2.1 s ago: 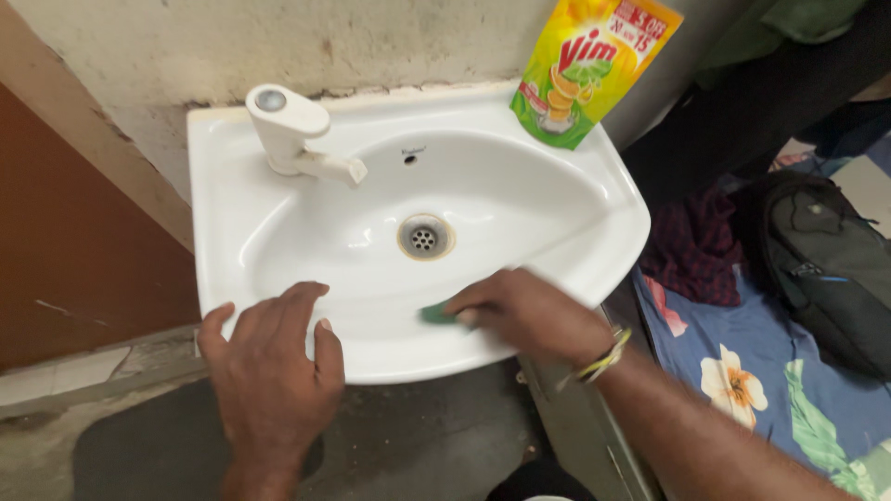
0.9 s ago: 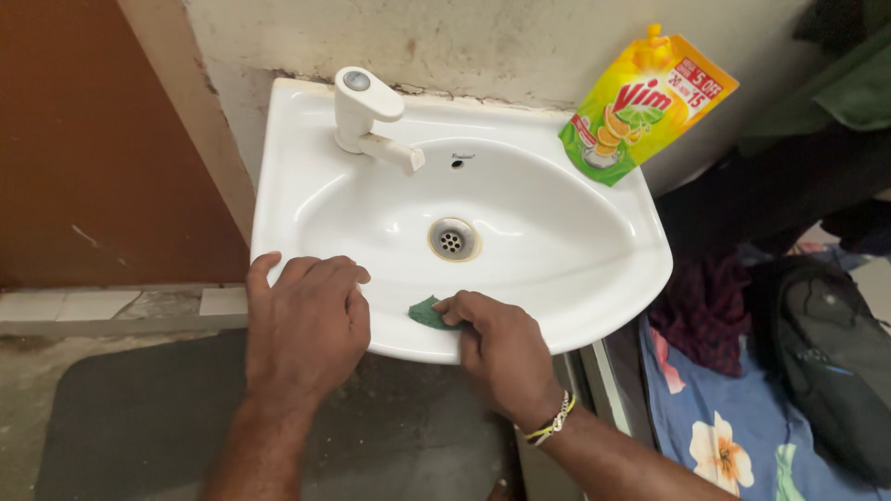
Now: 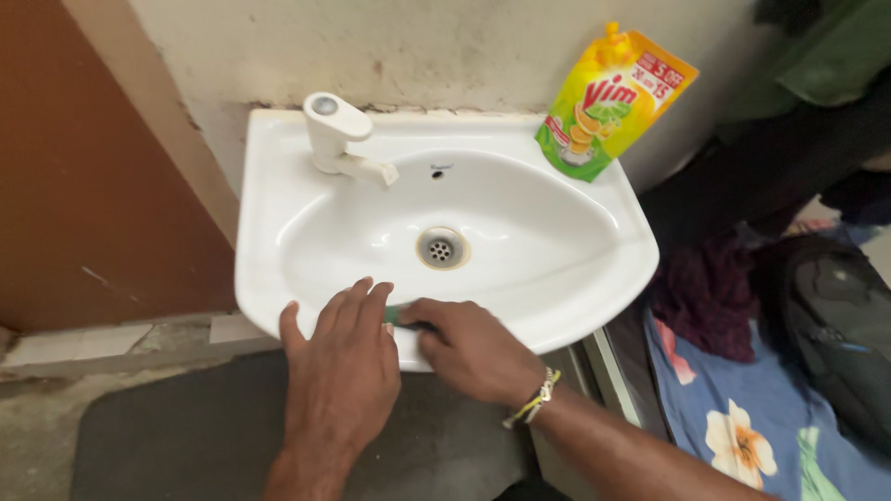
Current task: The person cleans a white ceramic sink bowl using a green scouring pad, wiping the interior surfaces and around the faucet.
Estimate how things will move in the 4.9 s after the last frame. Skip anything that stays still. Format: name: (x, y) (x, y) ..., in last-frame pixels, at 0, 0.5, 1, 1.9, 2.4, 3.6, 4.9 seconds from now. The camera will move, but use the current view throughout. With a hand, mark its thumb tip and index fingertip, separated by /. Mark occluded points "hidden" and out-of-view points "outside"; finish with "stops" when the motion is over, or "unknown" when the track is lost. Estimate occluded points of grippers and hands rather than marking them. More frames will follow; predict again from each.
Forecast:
green scouring pad: (397, 316) (396, 312) (284, 219) (296, 207) (289, 168) (276, 176) (275, 161)
left hand: (384, 333)/(383, 287) (416, 349)/(380, 307) (352, 272)/(276, 218) (367, 284)/(293, 204) (337, 245)/(296, 164) (339, 268)/(295, 183) (296, 235)/(294, 164)
right hand: (428, 338)/(408, 322) (443, 343)/(439, 315) (464, 309)/(483, 306) (468, 308)/(489, 306) (471, 309)/(489, 305) stops

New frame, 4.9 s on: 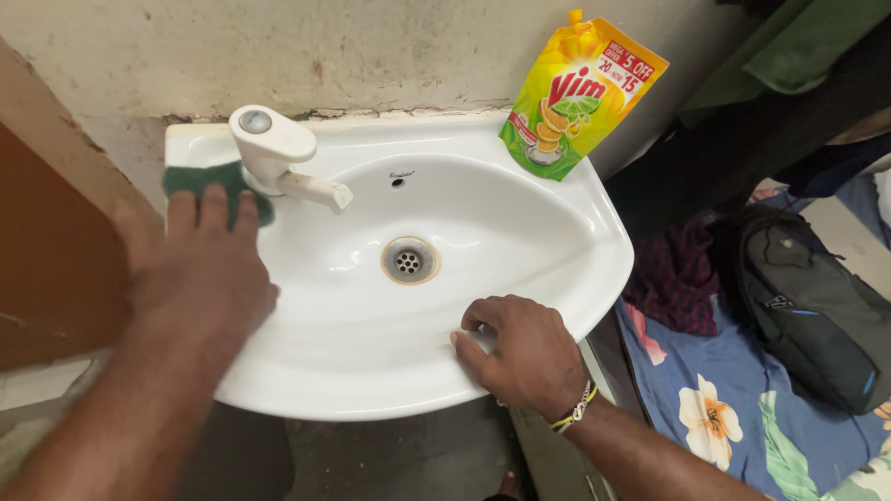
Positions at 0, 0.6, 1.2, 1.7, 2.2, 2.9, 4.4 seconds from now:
green scouring pad: (217, 192) (252, 232) (353, 347) (408, 358) (600, 247) (573, 305) (533, 194)
left hand: (250, 274)/(241, 192) (266, 270)/(274, 263) (398, 372)/(377, 347) (418, 410)/(405, 338) (424, 405)/(374, 350) (420, 407)/(373, 346) (406, 418)/(372, 342)
right hand: (458, 341)/(473, 334) (460, 344)/(475, 336) (458, 342)/(464, 325) (433, 393)/(415, 337) (588, 279)/(604, 250) (574, 320)/(580, 312) (532, 210)/(537, 185)

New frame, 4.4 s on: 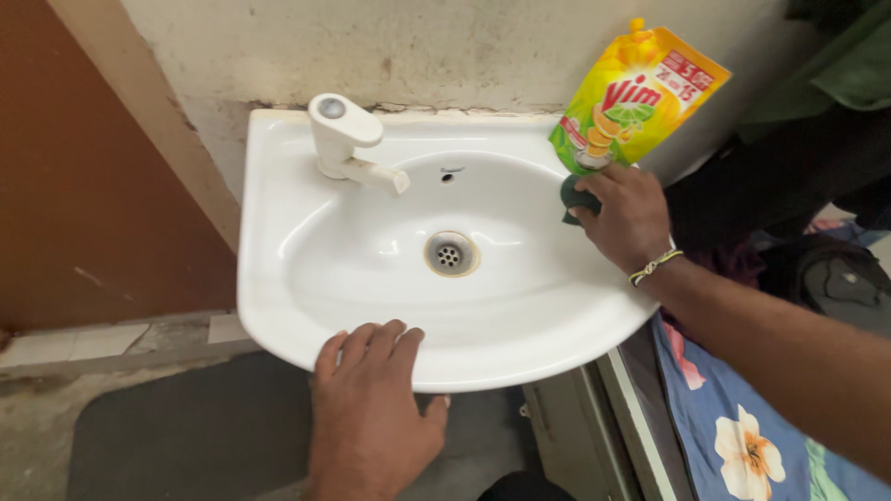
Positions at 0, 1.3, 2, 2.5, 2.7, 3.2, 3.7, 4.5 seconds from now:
green scouring pad: (578, 199) (499, 160) (483, 153) (552, 194) (558, 257) (429, 321) (405, 328) (305, 181)
left hand: (440, 396)/(415, 322) (444, 403)/(416, 327) (455, 393)/(417, 324) (456, 394)/(419, 327) (458, 395)/(423, 325) (449, 393)/(419, 300) (451, 384)/(379, 322) (350, 237)/(272, 187)
right hand: (576, 214)/(583, 191) (500, 173)/(499, 149) (483, 165)/(485, 142) (560, 203)/(555, 194) (571, 252)/(560, 253) (425, 374)/(413, 346) (501, 341)/(502, 334) (506, 326)/(508, 327)

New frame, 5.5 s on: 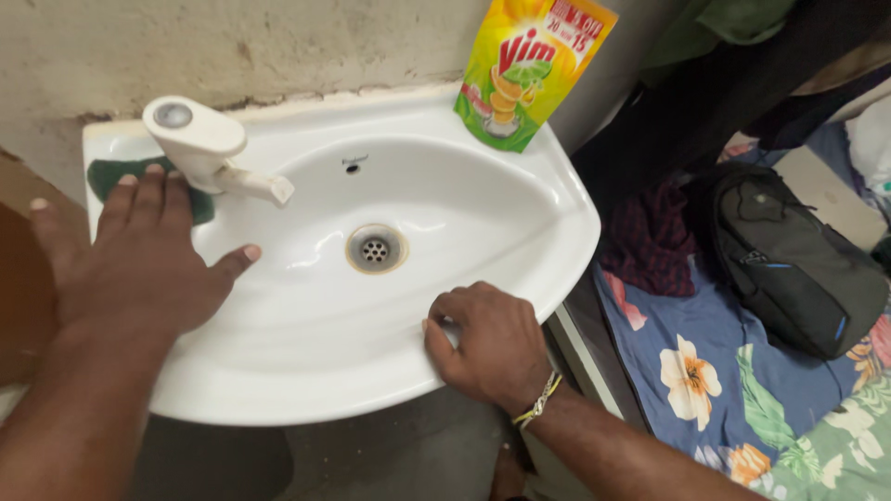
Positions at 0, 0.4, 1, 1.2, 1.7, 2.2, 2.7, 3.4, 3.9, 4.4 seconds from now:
green scouring pad: (148, 186) (159, 216) (290, 362) (362, 358) (365, 356) (505, 305) (478, 305) (378, 402) (517, 284) (381, 383)
left hand: (245, 248)/(167, 176) (255, 283)/(176, 201) (367, 403)/(332, 355) (402, 428)/(391, 352) (384, 436)/(405, 376) (395, 419)/(375, 333) (375, 437)/(360, 326) (392, 434)/(366, 329) (394, 425)/(366, 337) (391, 433)/(362, 328)
right hand: (431, 328)/(441, 326) (432, 331)/(444, 328) (429, 334)/(438, 329) (420, 351)/(411, 304) (377, 433)/(374, 346) (501, 321)/(517, 297) (506, 317)/(472, 301) (421, 422)/(369, 382) (543, 301)/(509, 278) (383, 419)/(369, 366)

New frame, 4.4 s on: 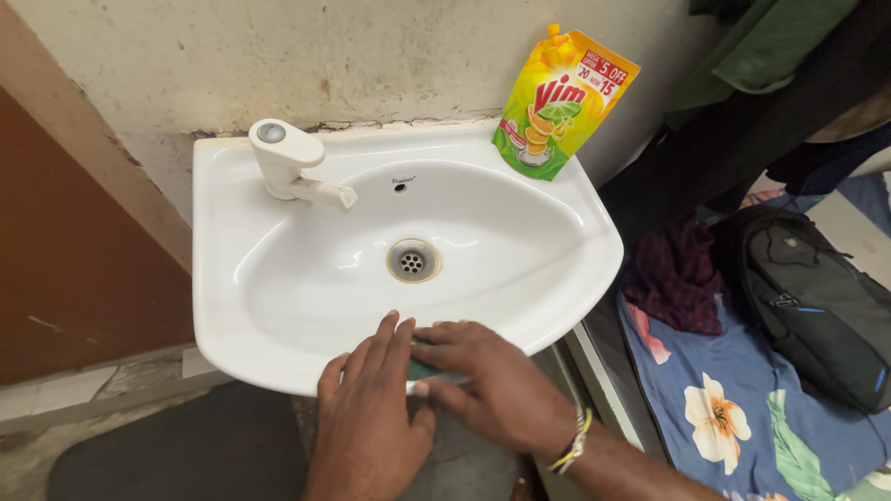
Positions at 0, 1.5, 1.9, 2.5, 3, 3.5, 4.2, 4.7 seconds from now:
green scouring pad: (422, 362) (450, 335) (436, 341) (434, 339) (448, 336) (532, 293) (496, 317) (428, 352)
right hand: (423, 393)/(412, 347) (457, 417)/(454, 321) (453, 419)/(440, 331) (451, 437)/(436, 334) (430, 441)/(415, 344) (530, 367)/(521, 279) (497, 386)/(492, 310) (440, 378)/(433, 350)

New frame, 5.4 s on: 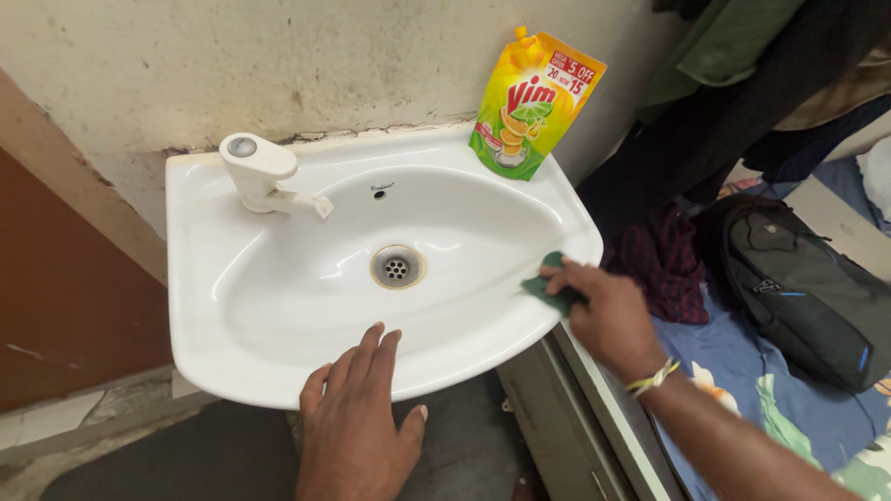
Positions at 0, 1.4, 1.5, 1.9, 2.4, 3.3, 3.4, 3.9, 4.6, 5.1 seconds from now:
green scouring pad: (554, 284) (413, 352) (438, 342) (511, 296) (414, 349) (420, 347) (441, 334) (484, 314) (506, 299) (432, 331)
left hand: (419, 413)/(389, 327) (411, 417)/(383, 319) (421, 417)/(386, 321) (419, 419)/(385, 322) (392, 415)/(385, 332) (397, 415)/(387, 336) (400, 418)/(390, 342) (400, 419)/(389, 343) (409, 421)/(388, 342) (407, 416)/(387, 344)
right hand: (585, 301)/(553, 286) (420, 383)/(399, 360) (447, 357)/(431, 338) (517, 317)/(499, 297) (418, 422)/(395, 351) (420, 456)/(396, 356) (452, 423)/(427, 337) (470, 409)/(465, 317) (508, 371)/(493, 299) (443, 396)/(425, 327)

